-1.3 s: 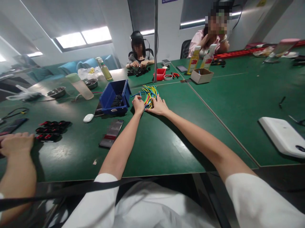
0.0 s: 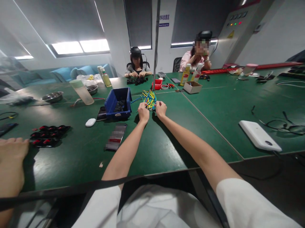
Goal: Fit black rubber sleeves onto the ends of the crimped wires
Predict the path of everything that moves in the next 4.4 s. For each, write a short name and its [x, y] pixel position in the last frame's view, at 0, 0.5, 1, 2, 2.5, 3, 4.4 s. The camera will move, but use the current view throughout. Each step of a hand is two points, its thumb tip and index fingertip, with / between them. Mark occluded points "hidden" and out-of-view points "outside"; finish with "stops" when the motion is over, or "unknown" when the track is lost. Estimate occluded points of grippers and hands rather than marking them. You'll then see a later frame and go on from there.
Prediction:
blue and red crimped wire pair: [156, 104] [163, 106] [161, 109] stops
black rubber sleeve: hidden hidden hidden hidden hidden [122, 105] [144, 119]
left hand: [144, 109]/[148, 106] [155, 115]/[159, 114] [117, 91]/[119, 89] [124, 109]/[123, 107] [124, 109]/[123, 106] [124, 106]/[123, 104] [149, 120]/[145, 120]
right hand: [158, 102]/[155, 104] [159, 107]/[159, 110] stops

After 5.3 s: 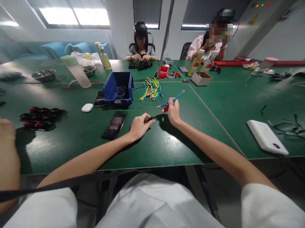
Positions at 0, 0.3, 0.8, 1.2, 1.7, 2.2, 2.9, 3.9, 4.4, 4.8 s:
blue and red crimped wire pair: [171, 102] [172, 108] [171, 108] [171, 108] [173, 108] [171, 109] stops
black rubber sleeve: [150, 119] [142, 126] [143, 126] [144, 126] [150, 118] stops
left hand: [155, 121]/[151, 121] [146, 128]/[144, 128] [137, 124]/[136, 122] [146, 127]/[145, 126] [154, 119]/[154, 118] stops
right hand: [170, 97]/[170, 101] [171, 104]/[171, 108] [170, 104]/[170, 108] [170, 104]/[170, 108] [171, 105]/[172, 108] [167, 107]/[170, 109] [166, 109]/[169, 110] stops

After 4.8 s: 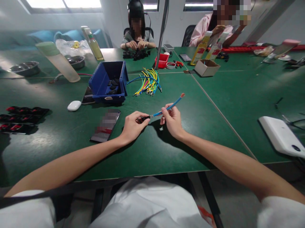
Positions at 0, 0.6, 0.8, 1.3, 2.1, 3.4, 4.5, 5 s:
blue and red crimped wire pair: [168, 108] [168, 108] [167, 109] [167, 109] [166, 109] [165, 110] [163, 113] [162, 114]
left hand: [150, 120]/[150, 117] [150, 120]/[150, 118] [150, 120]/[150, 117] [150, 120]/[150, 117] [151, 120]/[150, 118] [152, 121]/[152, 119] [148, 127]/[148, 121] [146, 126]/[146, 122]
right hand: [162, 108]/[166, 109] [161, 108]/[165, 109] [161, 108]/[164, 109] [160, 109]/[164, 110] [159, 110]/[163, 110] [158, 111]/[161, 112] [157, 114]/[161, 114] [155, 116]/[159, 116]

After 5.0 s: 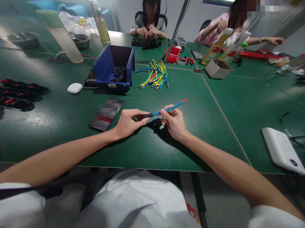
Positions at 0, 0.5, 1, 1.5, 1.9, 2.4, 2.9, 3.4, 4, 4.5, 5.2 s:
black rubber sleeve: [148, 115] [148, 115] [147, 114] [147, 114] [147, 115] [147, 115] [148, 114] [148, 115] [154, 119] stops
left hand: [149, 120]/[150, 115] [148, 118]/[150, 114] [148, 118]/[150, 114] [149, 118]/[150, 114] [149, 118]/[150, 114] [149, 118]/[151, 114] [149, 119]/[151, 115] [149, 119]/[150, 115] [147, 129]/[157, 122] [149, 132]/[159, 126] [155, 121]/[156, 126]
right hand: [160, 111]/[164, 112] [161, 110]/[163, 112] [170, 104]/[166, 110] [168, 105]/[165, 111] [167, 106]/[164, 111] [167, 106]/[163, 111] [166, 105]/[163, 111] [167, 105]/[163, 111] [171, 101]/[166, 110] [170, 102]/[166, 112] [168, 102]/[162, 107]

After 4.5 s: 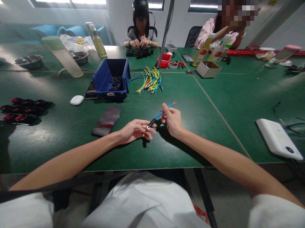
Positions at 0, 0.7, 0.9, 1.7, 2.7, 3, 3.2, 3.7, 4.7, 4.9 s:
blue and red crimped wire pair: [161, 115] [159, 114] [158, 114] [157, 111] [154, 110] [155, 107] [158, 104] [165, 94] [183, 75] [185, 75]
black rubber sleeve: [152, 123] [150, 123] [152, 125] [152, 124] [151, 123] [151, 121] [154, 118] [163, 108] hidden hidden
left hand: [147, 133]/[156, 127] [151, 123]/[153, 127] [152, 125]/[151, 129] [152, 125]/[148, 128] [151, 124]/[148, 127] [149, 125]/[151, 125] [148, 126]/[152, 121] [147, 127]/[151, 126] stops
right hand: [163, 104]/[161, 113] [161, 104]/[157, 109] [160, 105]/[156, 107] [151, 114]/[152, 110] [149, 120]/[153, 102] [151, 117]/[154, 101] [154, 114]/[157, 98] [162, 103]/[164, 95] [183, 85]/[185, 80] [185, 83]/[187, 79]

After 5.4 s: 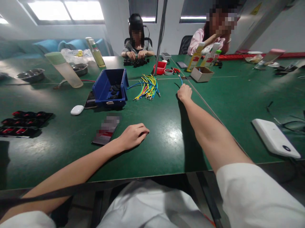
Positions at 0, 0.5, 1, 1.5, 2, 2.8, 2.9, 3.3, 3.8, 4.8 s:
left hand: [146, 133]/[150, 134] [147, 135]/[150, 135] [143, 124]/[144, 123] [113, 89]/[114, 86] [118, 97]/[119, 94] stops
right hand: [183, 90]/[182, 88] [182, 89]/[181, 90] [181, 89]/[181, 90] [181, 88]/[181, 90] [181, 87]/[180, 87] [175, 86]/[175, 86] [171, 85]/[171, 86] [157, 91]/[160, 93] [157, 91]/[158, 92] [157, 89]/[158, 91]

